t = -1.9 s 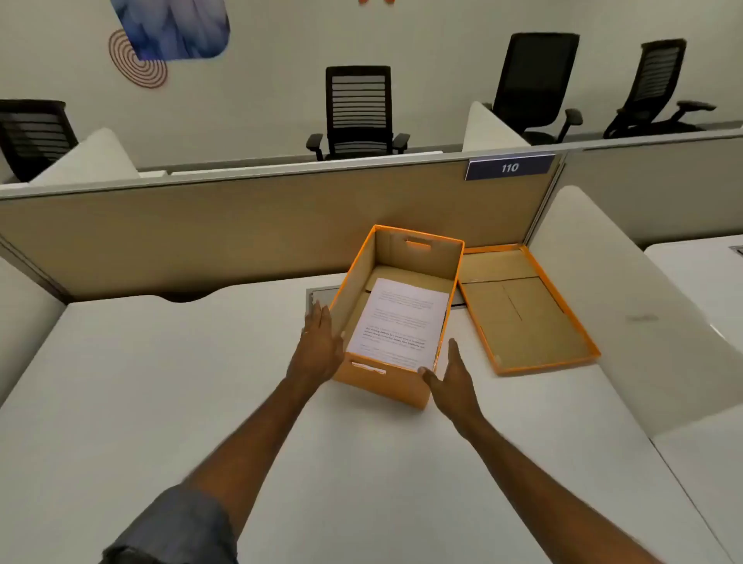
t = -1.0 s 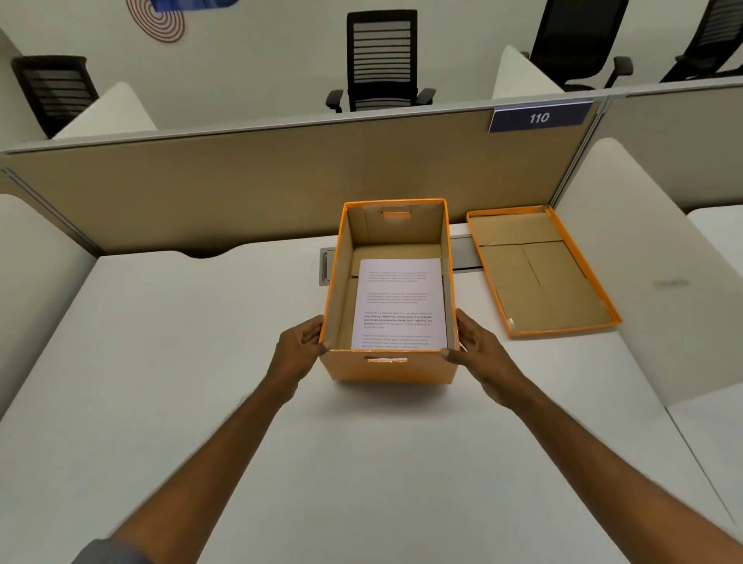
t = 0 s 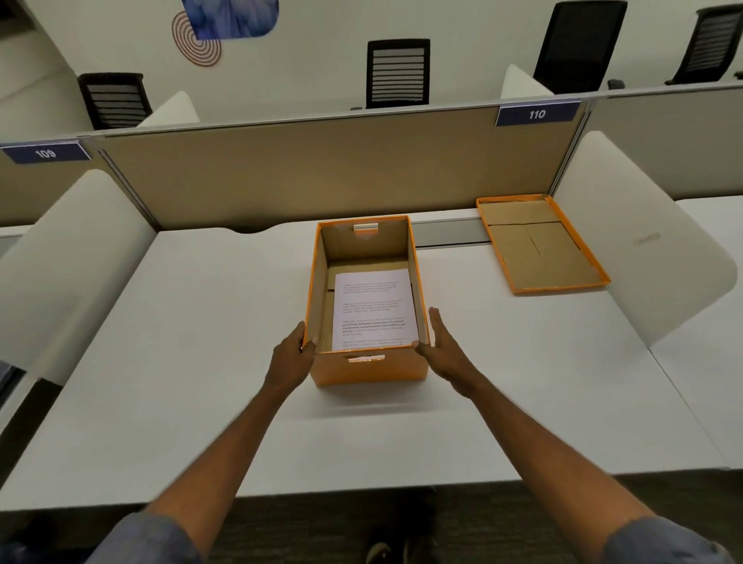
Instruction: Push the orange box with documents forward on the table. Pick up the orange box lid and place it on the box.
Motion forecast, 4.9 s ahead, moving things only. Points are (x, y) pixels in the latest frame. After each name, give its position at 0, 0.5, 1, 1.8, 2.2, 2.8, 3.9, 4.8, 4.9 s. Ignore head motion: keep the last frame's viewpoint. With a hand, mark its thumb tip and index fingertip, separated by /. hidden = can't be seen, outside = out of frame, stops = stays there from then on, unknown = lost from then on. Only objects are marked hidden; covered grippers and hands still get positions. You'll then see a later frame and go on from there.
orange box lid: (539, 243) (539, 243) (539, 243) (539, 243) (532, 245) (529, 247) (458, 227) (420, 197) (396, 221)
left hand: (316, 341)/(312, 330) (439, 345)/(427, 306) (530, 307)/(518, 274) (546, 294)/(536, 282) (531, 285)/(509, 273) (515, 285)/(495, 265) (457, 296)/(502, 276) (397, 250)/(355, 241) (391, 276)/(343, 274)
right hand: (413, 340)/(431, 309) (484, 330)/(506, 302) (572, 306)/(594, 284) (575, 295)/(585, 281) (585, 286)/(595, 272) (584, 294)/(578, 273) (552, 285)/(542, 270) (453, 259)/(439, 266) (446, 261)/(439, 260)

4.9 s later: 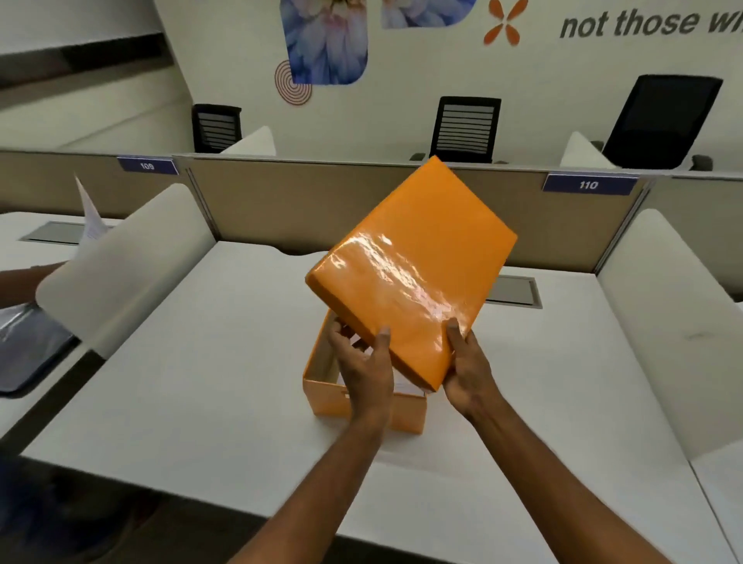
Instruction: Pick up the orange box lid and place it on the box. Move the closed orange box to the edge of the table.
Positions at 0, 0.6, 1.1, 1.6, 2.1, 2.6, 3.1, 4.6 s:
orange cardboard box with documents: (354, 366) (354, 366) (354, 366) (354, 366) (354, 366) (354, 366) (354, 366) (379, 356)
orange box lid: (414, 270) (387, 320) (382, 323) (387, 329) (390, 352) (385, 355) (385, 346) (378, 330)
left hand: (387, 324)/(345, 312) (329, 365)/(301, 358) (314, 371)/(303, 364) (326, 308)/(312, 298) (355, 252)/(347, 249) (354, 255)/(344, 247) (365, 304)/(359, 283) (310, 384)/(312, 356)
right hand: (449, 318)/(447, 315) (420, 336)/(429, 333) (414, 342)/(420, 338) (417, 300)/(442, 294) (424, 255)/(427, 256) (425, 257)/(429, 255) (393, 298)/(414, 279) (409, 400)/(417, 381)

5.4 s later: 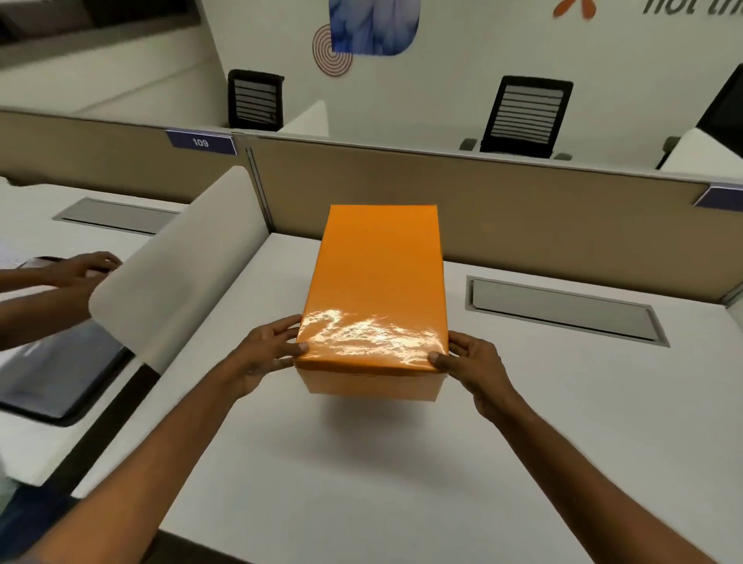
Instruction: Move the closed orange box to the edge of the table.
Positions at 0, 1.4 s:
orange cardboard box with documents: (377, 314) (264, 257)
orange box lid: (378, 281) (255, 226)
left hand: (309, 344)/(305, 318) (222, 267)/(218, 257)
right hand: (431, 355)/(439, 332) (271, 275)/(275, 258)

